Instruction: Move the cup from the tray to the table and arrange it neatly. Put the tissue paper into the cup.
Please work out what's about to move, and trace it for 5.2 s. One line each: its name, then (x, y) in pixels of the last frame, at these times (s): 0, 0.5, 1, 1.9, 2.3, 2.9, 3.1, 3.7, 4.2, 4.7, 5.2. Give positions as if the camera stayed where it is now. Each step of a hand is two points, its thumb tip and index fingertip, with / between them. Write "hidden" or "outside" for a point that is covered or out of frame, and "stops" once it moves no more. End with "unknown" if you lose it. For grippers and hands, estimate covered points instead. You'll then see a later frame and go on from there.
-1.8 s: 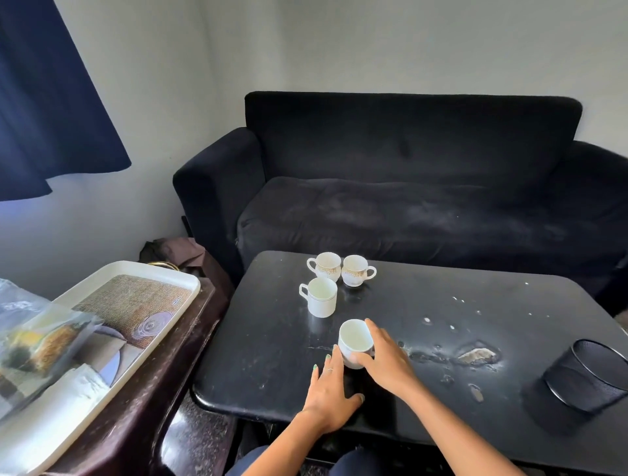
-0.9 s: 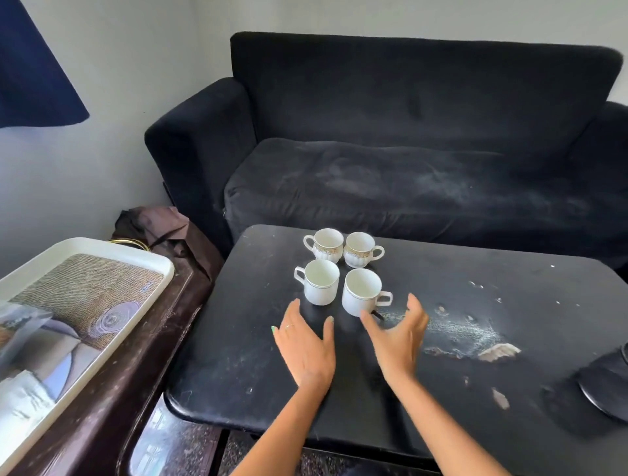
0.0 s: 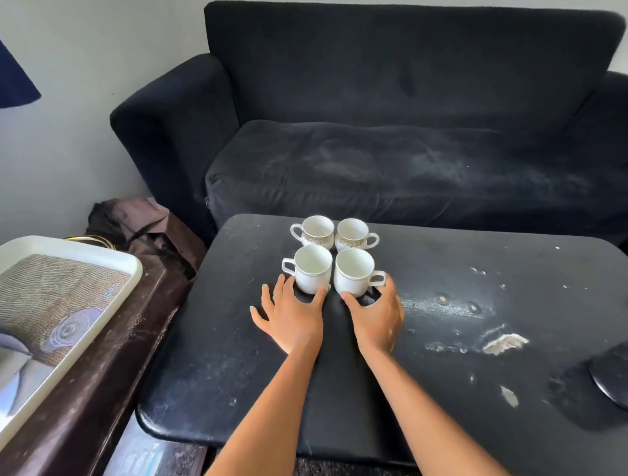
stack of white tissues: outside outside outside outside outside outside outside (8, 345) (123, 375) (149, 378) (158, 377)
left hand: (322, 285)/(292, 277) (325, 291)/(281, 278) (310, 352)/(291, 314) (15, 453)/outside outside outside outside outside (95, 391)/(130, 367) (109, 368)/(173, 355) (138, 383)/(162, 360)
right hand: (345, 292)/(377, 276) (348, 298)/(401, 282) (325, 344)/(357, 306) outside outside outside outside (18, 355)/(23, 344) (147, 385)/(143, 358) (113, 396)/(183, 316) (164, 374)/(169, 351)

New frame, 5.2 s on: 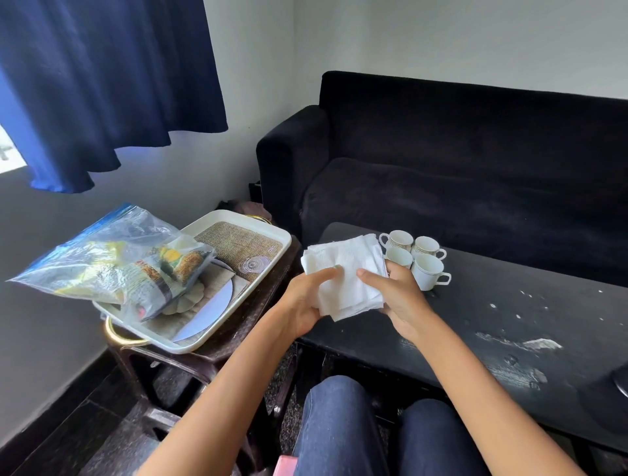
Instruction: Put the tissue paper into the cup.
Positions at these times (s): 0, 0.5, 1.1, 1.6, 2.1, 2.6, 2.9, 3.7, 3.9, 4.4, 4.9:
stack of white tissues: (345, 276) (353, 258) (336, 268) (336, 274) (341, 273) (367, 280) (378, 288) (581, 339) outside outside outside
left hand: (345, 271)/(346, 269) (325, 245)/(353, 256) (343, 259)/(355, 264) (346, 263)/(339, 266) (338, 263)/(337, 265) (350, 282)/(356, 282) (357, 290)/(358, 289) (546, 329)/(548, 327) (598, 338)/(604, 338) outside outside
right hand: (356, 270)/(355, 263) (358, 265)/(365, 250) (346, 262)/(356, 235) (353, 262)/(348, 262) (359, 282)/(352, 272) (367, 284)/(370, 273) (401, 295)/(399, 292) (595, 349)/(601, 345) outside outside outside

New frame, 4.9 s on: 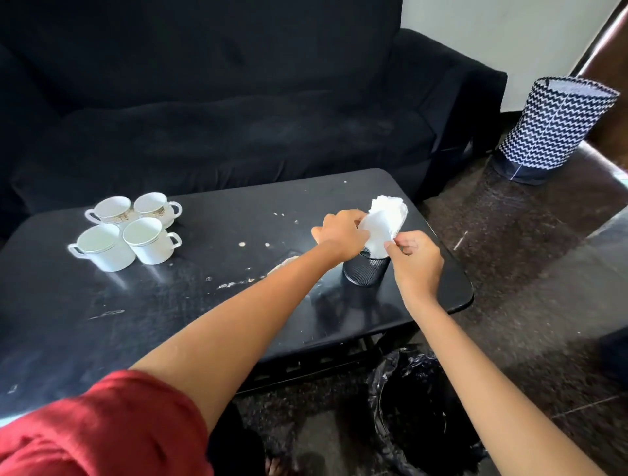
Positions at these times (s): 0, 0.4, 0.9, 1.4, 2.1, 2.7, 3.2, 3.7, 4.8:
stack of white tissues: (383, 226) (382, 232) (376, 231) (374, 236) (331, 236) (256, 231) (224, 213) (208, 199) (189, 194)
black mesh cup holder: (367, 264) (367, 264) (371, 262) (369, 256) (328, 254) (257, 250) (225, 231) (208, 214) (192, 210)
left hand: (361, 230)/(372, 230) (362, 237)/(364, 210) (361, 247)/(377, 226) (354, 253)/(346, 228) (312, 272)/(313, 234) (232, 259)/(224, 225) (207, 243)/(192, 207) (194, 229)/(182, 189) (147, 232)/(137, 195)
right hand: (388, 242)/(390, 239) (378, 249)/(394, 248) (381, 246)/(386, 223) (377, 257)/(402, 221) (327, 274)/(339, 231) (246, 291)/(268, 230) (220, 274)/(233, 212) (216, 256)/(217, 198) (176, 238)/(186, 198)

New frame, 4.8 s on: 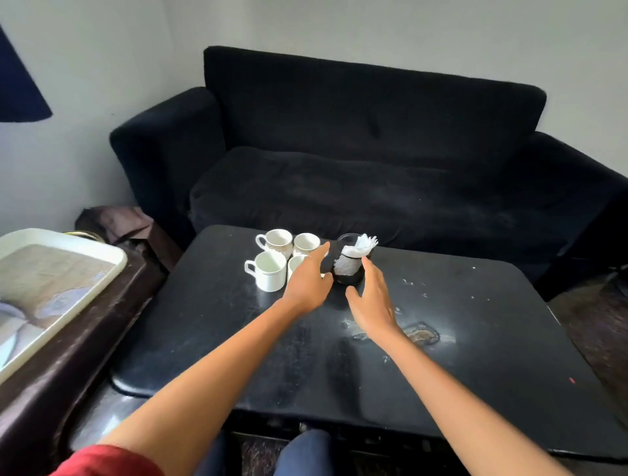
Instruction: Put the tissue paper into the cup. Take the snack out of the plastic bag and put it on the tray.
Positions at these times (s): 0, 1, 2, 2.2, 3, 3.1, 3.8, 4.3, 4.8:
left hand: (326, 274)/(325, 241) outside outside outside outside outside (30, 287)/(24, 302) (86, 319)/(103, 321) (84, 333)/(95, 339)
right hand: (353, 287)/(365, 255) outside outside outside outside/(12, 253) (17, 285)/(23, 270) (3, 385)/outside (74, 322)/(92, 327) (110, 337)/(106, 340)

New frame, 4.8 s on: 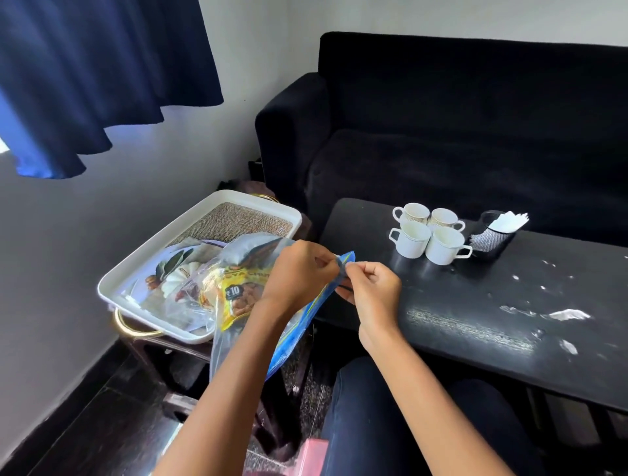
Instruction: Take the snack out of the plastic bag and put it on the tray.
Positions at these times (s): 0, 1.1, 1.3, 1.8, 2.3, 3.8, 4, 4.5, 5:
clear zip bag with blue seal: (260, 299) (250, 299) (248, 299) (250, 300) (252, 299) (271, 287) (273, 286) (276, 278) (276, 277)
yellow soya chunks packet: (240, 293) (240, 296) (239, 296) (239, 297) (240, 298) (228, 288) stops
left hand: (333, 261)/(338, 268) (335, 258)/(335, 260) (333, 258)/(334, 261) (332, 255)/(331, 258) (330, 252)/(335, 257) (297, 262)/(304, 266) (299, 257)/(304, 259) (306, 269)/(300, 279) (313, 255)/(307, 265)
right hand: (347, 268)/(346, 269) (343, 264)/(343, 263) (343, 265)/(343, 262) (346, 263)/(346, 265) (329, 272)/(329, 279) (337, 281)/(335, 278) (316, 283)/(318, 295) (331, 284)/(330, 287) (315, 293)/(316, 297)

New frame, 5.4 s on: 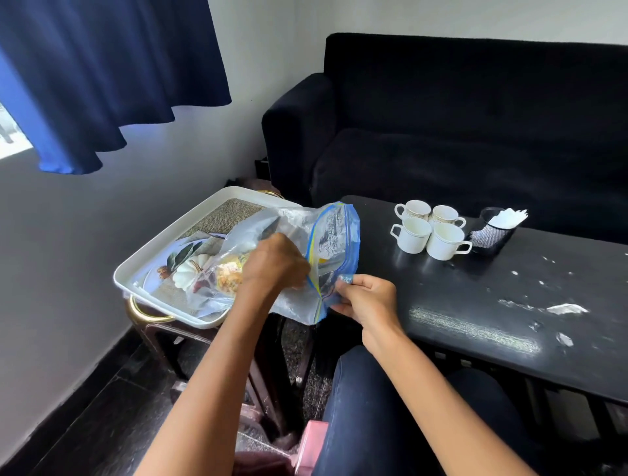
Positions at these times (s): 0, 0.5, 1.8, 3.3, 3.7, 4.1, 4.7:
clear zip bag with blue seal: (286, 257) (285, 262) (280, 263) (268, 280) (267, 278) (264, 281) (265, 285)
yellow soya chunks packet: (243, 270) (245, 273) (277, 273) (349, 283) (365, 226) (316, 196) (260, 210)
left hand: (297, 270)/(300, 273) (318, 275)/(305, 283) (291, 264)/(275, 234) (270, 258)/(253, 237) (272, 270)/(252, 237) (235, 275)/(237, 236) (241, 276)/(239, 235)
right hand: (333, 283)/(334, 285) (317, 301)/(318, 300) (288, 288)/(282, 283) (354, 286)/(345, 268) (370, 231)/(366, 217) (316, 202)/(316, 193) (264, 216)/(263, 186)

